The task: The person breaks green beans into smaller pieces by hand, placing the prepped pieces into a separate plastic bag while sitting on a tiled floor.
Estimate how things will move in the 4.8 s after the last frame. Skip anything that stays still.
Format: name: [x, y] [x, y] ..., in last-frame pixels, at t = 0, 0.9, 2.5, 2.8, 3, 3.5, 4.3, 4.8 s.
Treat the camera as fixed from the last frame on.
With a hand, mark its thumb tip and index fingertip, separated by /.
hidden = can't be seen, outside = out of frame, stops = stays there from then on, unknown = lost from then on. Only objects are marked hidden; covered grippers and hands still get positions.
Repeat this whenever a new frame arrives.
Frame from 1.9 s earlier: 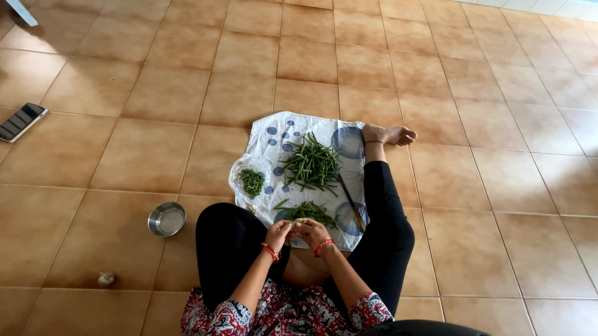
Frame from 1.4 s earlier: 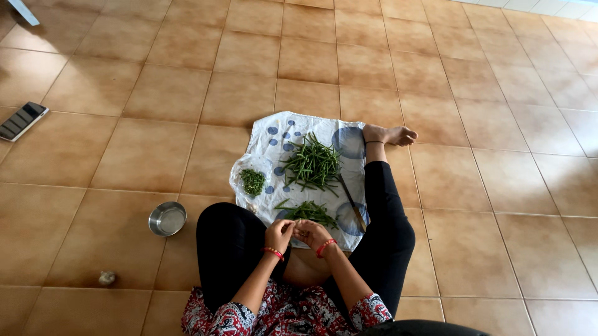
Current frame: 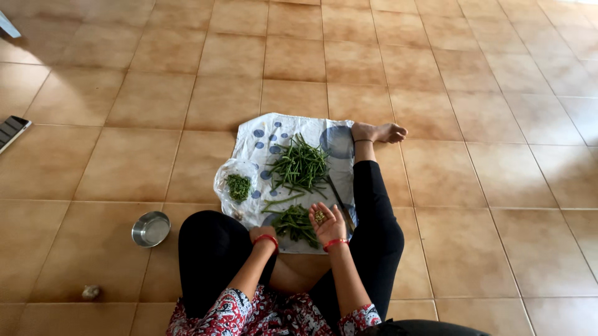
handful of pale bean seeds: [320, 217] [304, 219] hidden hidden hidden [273, 244] [275, 245] hidden
left hand: [280, 237]/[270, 237] [286, 202]/[298, 205] [256, 229]/[273, 204] [253, 236]/[274, 206] [257, 230]/[271, 208] [255, 217]/[276, 201] [273, 228]/[273, 225] [232, 175]/[235, 175]
right hand: [337, 206]/[320, 205] [316, 210]/[302, 209] [274, 241]/[265, 205] [278, 227]/[290, 203] [256, 254]/[259, 212] [342, 223]/[315, 193] [313, 252]/[316, 217] [360, 204]/[370, 189]

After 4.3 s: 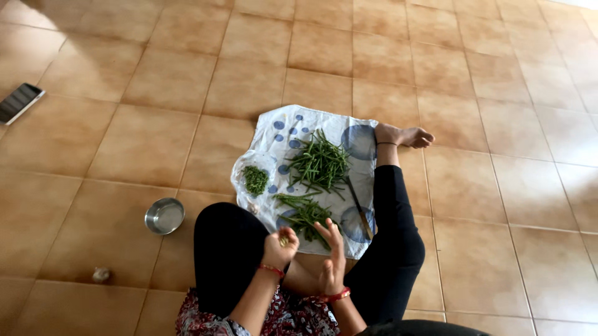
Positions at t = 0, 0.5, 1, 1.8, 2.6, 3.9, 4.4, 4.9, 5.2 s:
green bean pod: hidden hidden hidden hidden [138, 266] [314, 198] [336, 220] [339, 224] [335, 225]
left hand: [282, 223]/[283, 221] [245, 165]/[248, 165] [291, 175]/[290, 173] [255, 201]/[258, 202] [154, 255]/[158, 251] [313, 214]/[310, 214] [322, 228]/[321, 223] [317, 233]/[316, 228] [317, 236]/[316, 232]
right hand: [328, 262]/[333, 224] [379, 213]/[391, 199] [363, 195]/[373, 185] [361, 197]/[363, 192] [363, 196]/[363, 191] outside/[593, 267] [327, 230]/[328, 227] [326, 228]/[325, 231] [323, 230]/[323, 234]

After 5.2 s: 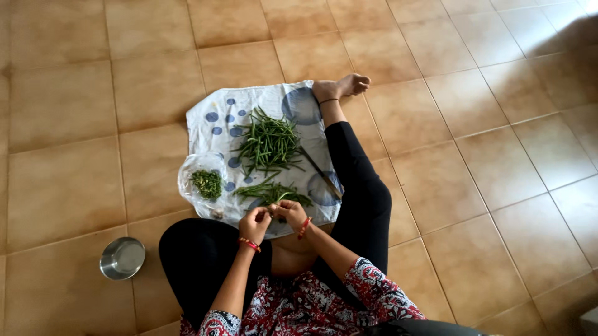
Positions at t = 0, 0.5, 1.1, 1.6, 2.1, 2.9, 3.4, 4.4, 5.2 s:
green bean pod: [282, 197] [276, 193] [277, 184] [273, 190] [270, 196] [269, 197] [271, 199] [274, 193] [268, 195]

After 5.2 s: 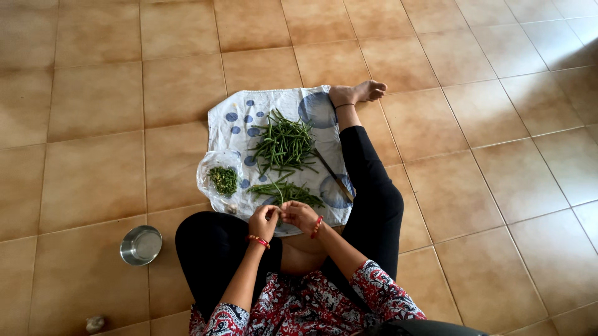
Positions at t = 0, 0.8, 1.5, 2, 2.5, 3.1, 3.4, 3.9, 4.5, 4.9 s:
green bean pod: [280, 195] [280, 196] [283, 196] [287, 195] [286, 202] stops

